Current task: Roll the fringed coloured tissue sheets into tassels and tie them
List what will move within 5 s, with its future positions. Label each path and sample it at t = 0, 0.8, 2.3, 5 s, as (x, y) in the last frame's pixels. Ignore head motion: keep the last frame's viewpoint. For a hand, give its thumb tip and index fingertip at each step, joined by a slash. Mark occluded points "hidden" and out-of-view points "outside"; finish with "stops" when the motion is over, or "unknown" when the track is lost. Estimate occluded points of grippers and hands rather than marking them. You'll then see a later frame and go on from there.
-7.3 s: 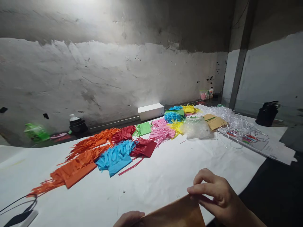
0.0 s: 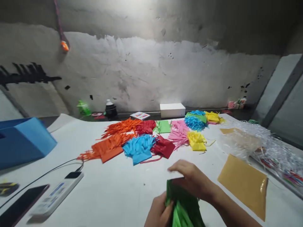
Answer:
dark green fringed tissue: (184, 205) outside outside (211, 131)
right hand: (175, 184)/(169, 184) (174, 202)/(171, 201) (182, 208)/(171, 193) unknown

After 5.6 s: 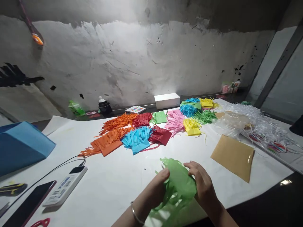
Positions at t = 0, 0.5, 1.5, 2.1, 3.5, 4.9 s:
light green fringed tissue: (176, 186) (202, 162) (168, 184) (166, 184) (167, 186) (169, 186)
left hand: (172, 171)/(181, 174) (188, 186)/(190, 188) (161, 197)/(170, 188) (164, 199)/(171, 194) (168, 204)/(171, 196) (163, 199)/(170, 199)
right hand: (191, 175)/(188, 177) (215, 168)/(207, 167) (200, 182)/(195, 171) (180, 194)/(176, 192) (185, 191)/(183, 194) (215, 181)/(212, 173)

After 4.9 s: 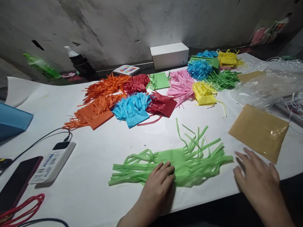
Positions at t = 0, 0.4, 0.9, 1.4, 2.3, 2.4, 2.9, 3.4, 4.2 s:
light green fringed tissue: (174, 165) (170, 165) (170, 164) (170, 165) (168, 167) stops
left hand: (167, 180)/(176, 178) (163, 178)/(172, 176) (158, 158)/(158, 162) (166, 166)/(167, 168) (160, 162)/(158, 161) (163, 164)/(162, 159) (159, 164)/(160, 168) (158, 164)/(160, 165) (160, 167)/(162, 171)
right hand: (236, 164)/(231, 154) (181, 173)/(175, 176) (179, 154)/(177, 155) (174, 164)/(175, 168) (174, 158)/(177, 165) (174, 158)/(177, 165) (180, 155)/(180, 160) (173, 162)/(173, 169) (181, 159)/(180, 165)

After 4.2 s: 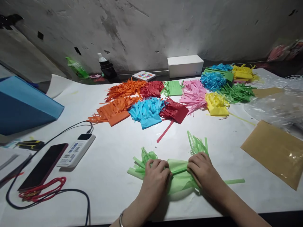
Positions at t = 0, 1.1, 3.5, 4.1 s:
light green fringed tissue: (178, 172) (194, 154) (232, 145) (253, 173)
clear plastic bag: (276, 109) (276, 109) (276, 109) (223, 134)
left hand: (170, 170)/(171, 175) (181, 180)/(187, 177) (196, 155)/(193, 159) (218, 142)/(235, 136)
right hand: (191, 166)/(189, 172) (229, 138)/(222, 137) (228, 127)/(226, 135) (273, 146)/(259, 144)

